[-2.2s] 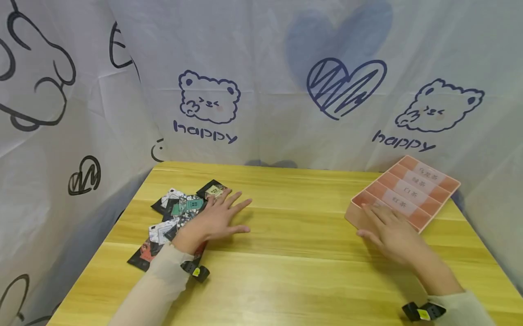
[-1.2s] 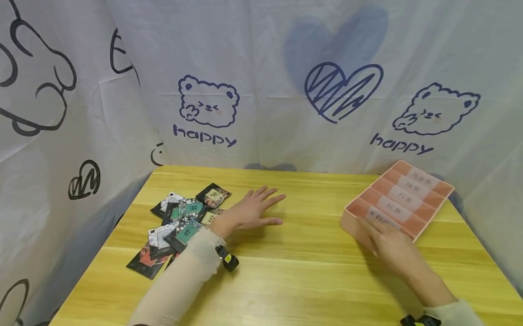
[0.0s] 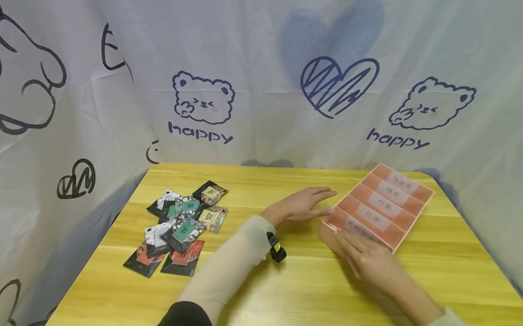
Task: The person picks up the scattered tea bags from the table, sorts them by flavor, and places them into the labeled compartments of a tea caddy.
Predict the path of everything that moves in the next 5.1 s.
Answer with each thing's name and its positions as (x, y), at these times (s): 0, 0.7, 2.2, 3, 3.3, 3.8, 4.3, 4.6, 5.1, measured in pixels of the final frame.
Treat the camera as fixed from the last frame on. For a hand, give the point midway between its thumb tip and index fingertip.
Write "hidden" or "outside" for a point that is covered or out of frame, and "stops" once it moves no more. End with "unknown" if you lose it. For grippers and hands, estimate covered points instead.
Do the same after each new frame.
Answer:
pink divided tea caddy: (379, 208) (372, 216) (352, 233) (338, 232) (328, 231) (317, 232) (305, 233) (299, 233) (290, 233)
left hand: (329, 200) (338, 206) (324, 210) (308, 215) (301, 217) (289, 221) (276, 226) (269, 228) (261, 230)
right hand: (334, 240) (327, 254) (367, 233) (354, 234) (348, 231) (339, 231) (327, 231) (320, 229) (313, 227)

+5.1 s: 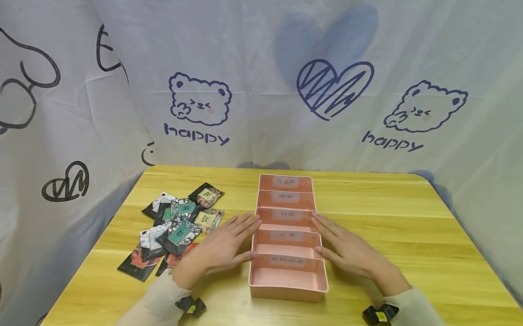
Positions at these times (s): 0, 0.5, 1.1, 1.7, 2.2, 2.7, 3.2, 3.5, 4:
left hand: (258, 232) (255, 234) (252, 234) (228, 215) (218, 212) (219, 212) (219, 216) (219, 217) (220, 209)

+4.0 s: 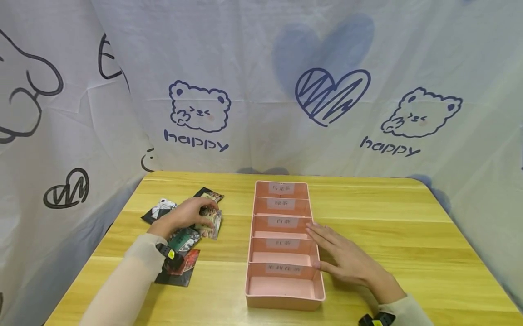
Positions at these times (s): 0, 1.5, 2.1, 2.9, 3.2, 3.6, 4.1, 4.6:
black tea bag with yellow label: (208, 222) (229, 202) (244, 190) (263, 178) (268, 178) (272, 181) (271, 188) (272, 194)
left hand: (219, 215) (232, 188) (246, 176) (260, 165) (265, 165) (269, 169) (270, 178) (271, 185)

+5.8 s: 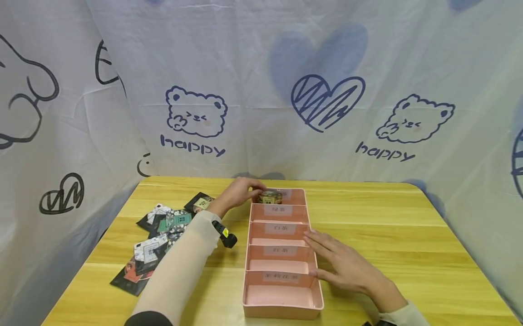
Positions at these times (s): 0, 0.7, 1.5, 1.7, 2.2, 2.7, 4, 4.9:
black tea bag with yellow label: (200, 204) (200, 204) (200, 204) (200, 204) (200, 204) (210, 203) (215, 212) (221, 197)
left hand: (263, 189) (263, 191) (239, 189) (231, 190) (218, 198) (217, 202) (224, 209) (227, 195)

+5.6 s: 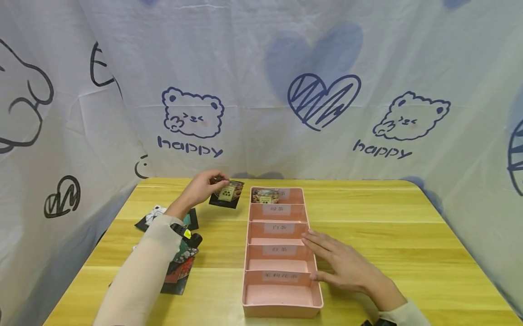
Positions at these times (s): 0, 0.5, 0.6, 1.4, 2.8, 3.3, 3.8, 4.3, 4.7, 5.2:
black tea bag with yellow label: (226, 193) (235, 185) (237, 185) (264, 181) (288, 194) stops
left hand: (230, 182) (236, 174) (237, 173) (260, 171) (283, 183) (285, 187) (285, 191) (282, 187) (275, 186) (257, 189)

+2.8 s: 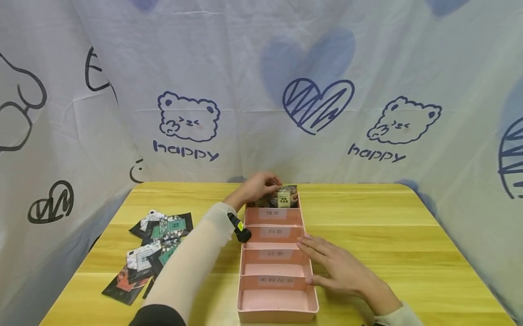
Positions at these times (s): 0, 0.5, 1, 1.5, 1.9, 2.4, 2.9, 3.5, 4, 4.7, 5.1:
left hand: (279, 186) (281, 191) (281, 195) (278, 190) (271, 190) (253, 193) (225, 197) (196, 203) (179, 211) (173, 217) (172, 219)

